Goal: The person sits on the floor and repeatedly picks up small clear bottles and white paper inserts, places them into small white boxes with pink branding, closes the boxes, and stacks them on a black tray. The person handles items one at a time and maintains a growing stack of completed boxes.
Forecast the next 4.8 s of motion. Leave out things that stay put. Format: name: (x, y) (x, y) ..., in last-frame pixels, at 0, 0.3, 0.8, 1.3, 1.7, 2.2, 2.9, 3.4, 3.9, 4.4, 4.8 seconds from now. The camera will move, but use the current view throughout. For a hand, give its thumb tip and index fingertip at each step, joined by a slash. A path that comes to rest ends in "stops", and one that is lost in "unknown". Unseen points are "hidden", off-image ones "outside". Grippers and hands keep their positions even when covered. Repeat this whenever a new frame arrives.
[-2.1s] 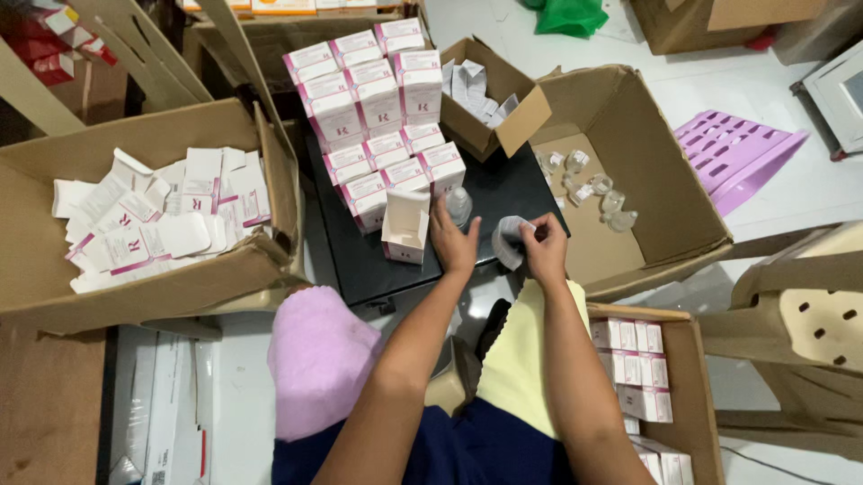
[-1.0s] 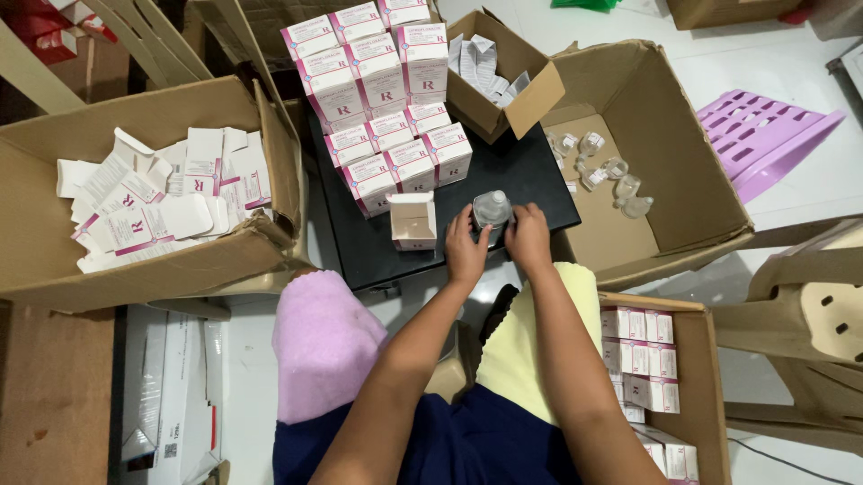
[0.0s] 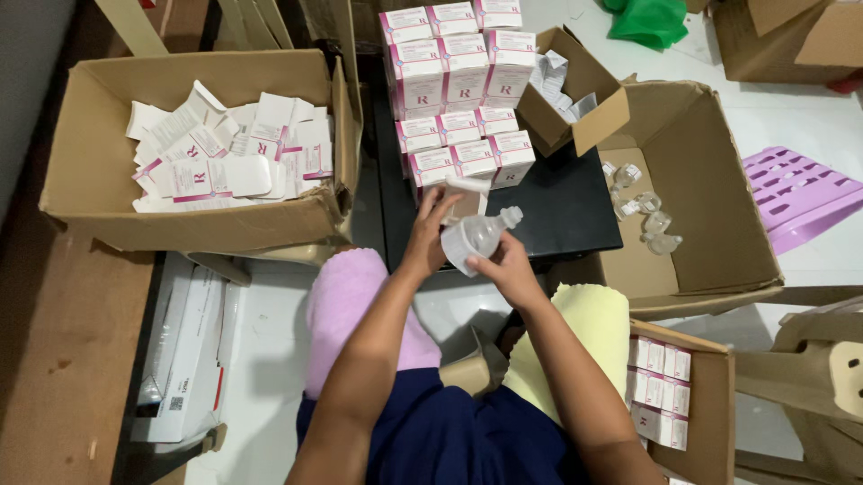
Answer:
clear plastic bottle: (483, 233) (514, 210) (492, 226) (497, 232) (494, 226) (484, 215) (480, 222) hidden hidden hidden hidden
white paper insert: (457, 248) (486, 212) hidden hidden hidden hidden hidden hidden hidden hidden hidden
small white and pink box: (465, 201) (471, 212) (475, 206) (479, 211) (483, 218) (477, 215) (481, 221) (479, 225) (477, 222) (481, 222) (433, 116)
left hand: (463, 227)/(461, 194) (465, 237)/(460, 201) (481, 254)/(463, 196) (483, 259)/(468, 202) (487, 260)/(474, 205) (483, 248)/(467, 200) (473, 244)/(462, 211) (467, 233)/(458, 210) (464, 229)/(451, 224) (474, 243)/(460, 221) (420, 136)/(412, 101)
right hand: (472, 260)/(474, 233) (489, 224)/(513, 205) (482, 246)/(506, 208) (485, 256)/(506, 214) (489, 254)/(496, 205) (483, 248)/(484, 199) (517, 198)/(511, 197) (494, 216)/(494, 211) (490, 233)/(491, 226) (479, 250)/(490, 217) (496, 238)/(510, 202)

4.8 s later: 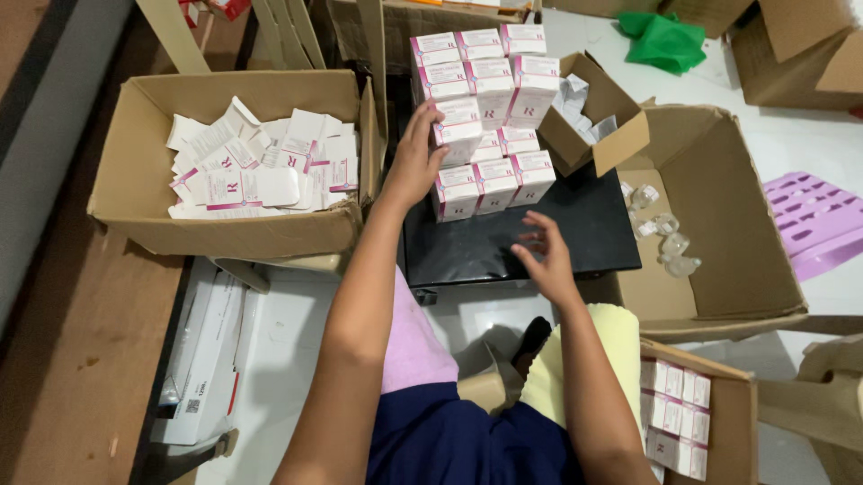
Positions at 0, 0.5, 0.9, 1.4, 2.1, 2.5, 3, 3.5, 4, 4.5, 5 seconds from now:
small white and pink box: (244, 187) (244, 187) (248, 191) (415, 136) (493, 227) (505, 244) (505, 279) (497, 282) (522, 234) (507, 240) (507, 240)
left hand: (444, 149)/(439, 116) (342, 139)/(327, 119) (271, 176)/(279, 170) (384, 121)/(383, 105) (516, 263)/(477, 195) (490, 257)/(489, 201) (506, 271)/(506, 229) (501, 273)/(502, 230) (518, 281)/(496, 212) (509, 259)/(472, 223) (641, 250)/(647, 224)
right hand: (514, 250)/(529, 215) (504, 257)/(508, 228) (490, 266)/(491, 240) (485, 262)/(521, 211) (502, 274)/(516, 211) (537, 235)/(529, 215) (554, 233)/(550, 233) (533, 261)/(535, 255) (537, 239)/(518, 236) (551, 232)/(553, 225) (655, 237)/(656, 232)

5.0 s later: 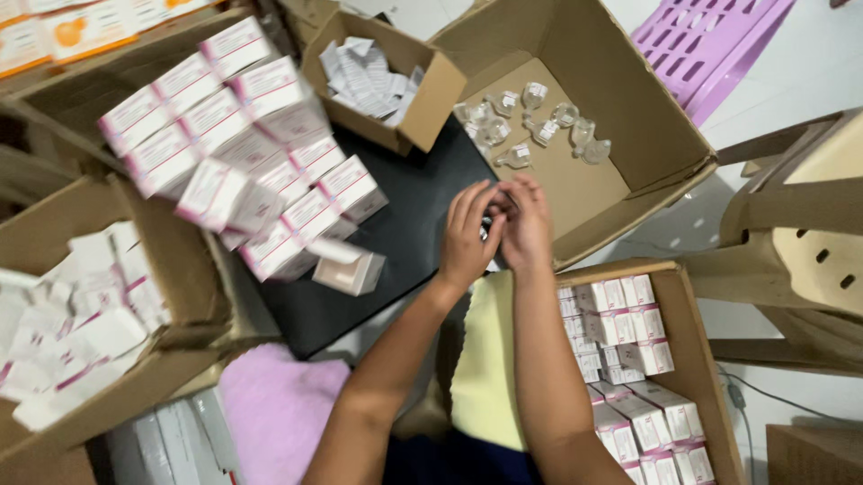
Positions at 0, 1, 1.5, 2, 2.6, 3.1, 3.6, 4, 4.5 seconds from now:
small white and pink box: (347, 267) (347, 267) (347, 267) (347, 267) (347, 267) (347, 267) (367, 247) (379, 240) (377, 245)
clear plastic bottle: hidden hidden hidden (514, 119) (441, 212) (429, 203) stops
clear plastic bottle: hidden hidden hidden (528, 117) (471, 217) (465, 205) (469, 190) stops
left hand: (501, 216)/(492, 189) (495, 75)/(491, 62) (498, 82)/(495, 69) (524, 139)/(515, 97) (459, 211)/(426, 188) (435, 287)/(393, 277) (388, 268)/(351, 245) (399, 262)/(365, 239) (396, 261)/(361, 242)
right hand: (518, 184)/(520, 174) (478, 153)/(472, 141) (454, 141)/(450, 128) (528, 117)/(525, 106) (473, 190)/(465, 191) (451, 206)/(449, 190) (399, 93)/(403, 91) (384, 86)/(392, 74) (407, 75)/(406, 66)

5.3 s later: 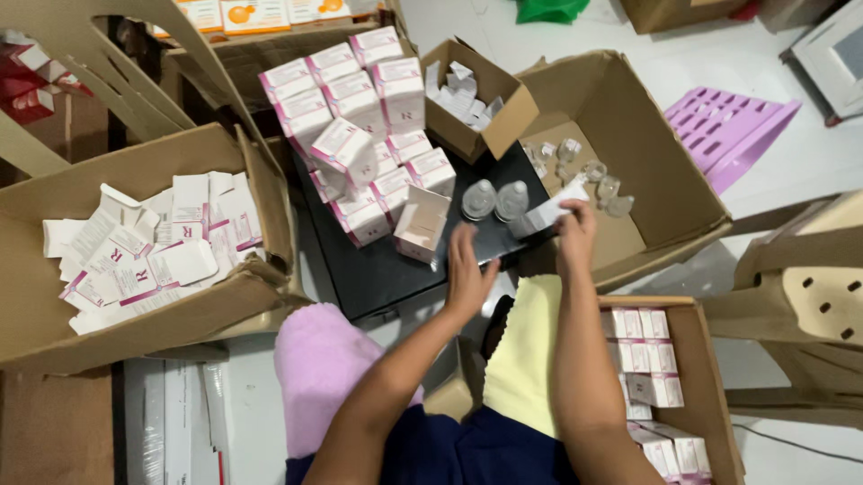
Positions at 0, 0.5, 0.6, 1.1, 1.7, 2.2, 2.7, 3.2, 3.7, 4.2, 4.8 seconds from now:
small white and pink box: (421, 225) (421, 225) (421, 225) (421, 225) (421, 225) (421, 225) (421, 225) (413, 229) (438, 230) (421, 250) (420, 252)
clear plastic bottle: (479, 201) (474, 216) (469, 225) (468, 227) (476, 241) (470, 233) (471, 222) (501, 206) (459, 220) (426, 264) (407, 257)
white paper insert: (549, 210) (497, 229) (487, 238) (472, 246) (464, 224) (470, 247) (467, 238) (480, 209) (440, 224) hidden hidden
left hand: (494, 261)/(473, 229) (478, 230)/(459, 202) (476, 242)/(455, 213) (477, 253)/(450, 220) (484, 260)/(464, 249) (481, 248)/(455, 240) (484, 262)/(451, 237) (413, 261)/(393, 232) (434, 272)/(433, 262) (426, 283)/(413, 246) (421, 277)/(398, 224)
right hand: (563, 218)/(564, 206) (505, 225)/(502, 221) (497, 227)/(494, 221) (487, 230)/(486, 217) (496, 232)/(477, 223) (494, 230)/(486, 219) (458, 237)/(490, 206) (488, 222)/(500, 208) (448, 243)/(462, 205) (446, 282)/(427, 247) (437, 269)/(403, 237)

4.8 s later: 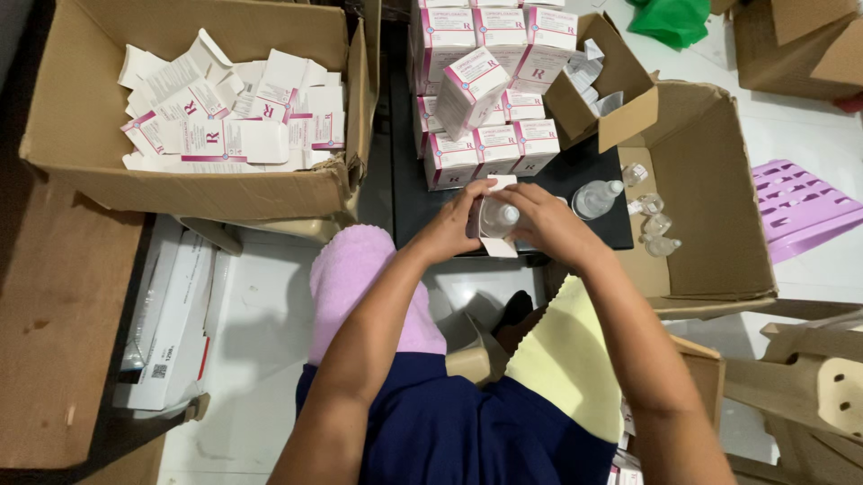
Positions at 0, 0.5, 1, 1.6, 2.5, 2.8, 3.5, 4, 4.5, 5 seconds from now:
small white and pink box: (496, 218) (491, 205) (495, 211) (486, 219) (496, 213) (492, 216) (493, 216) (569, 94) (520, 87) (516, 85)
left hand: (488, 243)/(491, 183) (489, 235)/(477, 177) (493, 234)/(474, 175) (496, 245)/(471, 195) (507, 239)/(485, 205) (503, 239)/(478, 201) (489, 236)/(469, 193) (481, 148)/(429, 96) (453, 130)/(415, 78) (465, 175)/(408, 138)
right hand: (515, 239)/(496, 196) (514, 221)/(479, 191) (522, 209)/(519, 181) (494, 217)/(506, 200) (510, 208)/(519, 182) (498, 221)/(499, 194) (480, 246)/(485, 218) (576, 131)/(600, 75) (520, 116)/(531, 73) (547, 136)/(571, 112)

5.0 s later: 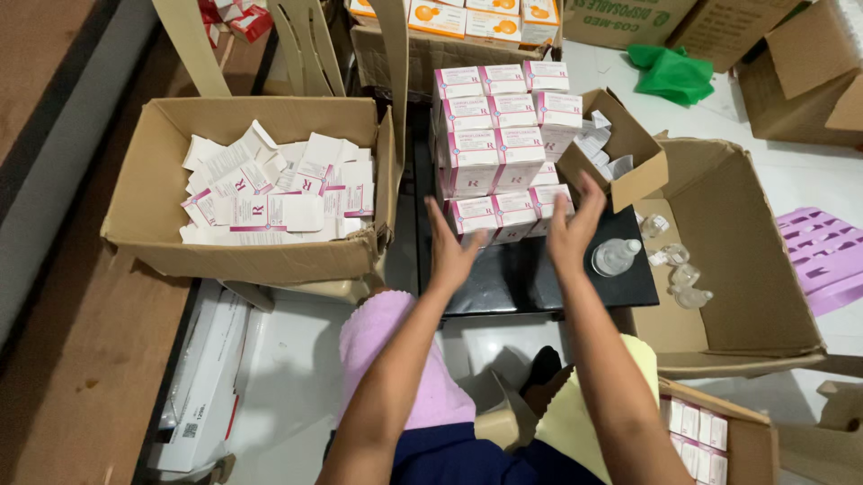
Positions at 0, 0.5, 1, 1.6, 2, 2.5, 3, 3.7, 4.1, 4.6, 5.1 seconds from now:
small white and pink box: (268, 212) (268, 212) (268, 212) (288, 213) (285, 167) (527, 259) (536, 270) (536, 266) (537, 305) (524, 300) (546, 275)
left hand: (483, 232)/(429, 200) (468, 239)/(440, 203) (471, 241)/(436, 205) (306, 197)/(325, 177) (272, 147)/(264, 143) (482, 190)/(484, 182) (548, 307)/(520, 240) (527, 286)/(513, 233) (537, 315)/(537, 265) (532, 296)/(516, 248) (553, 314)/(532, 243)
right hand: (558, 196)/(579, 174) (551, 219)/(562, 207) (538, 225)/(575, 204) (369, 262)/(362, 226) (418, 245)/(415, 210) (555, 285)/(526, 253) (537, 275)/(553, 246) (554, 275)/(560, 243) (611, 259)/(599, 246) (548, 291)/(549, 274) (576, 265)/(553, 261)

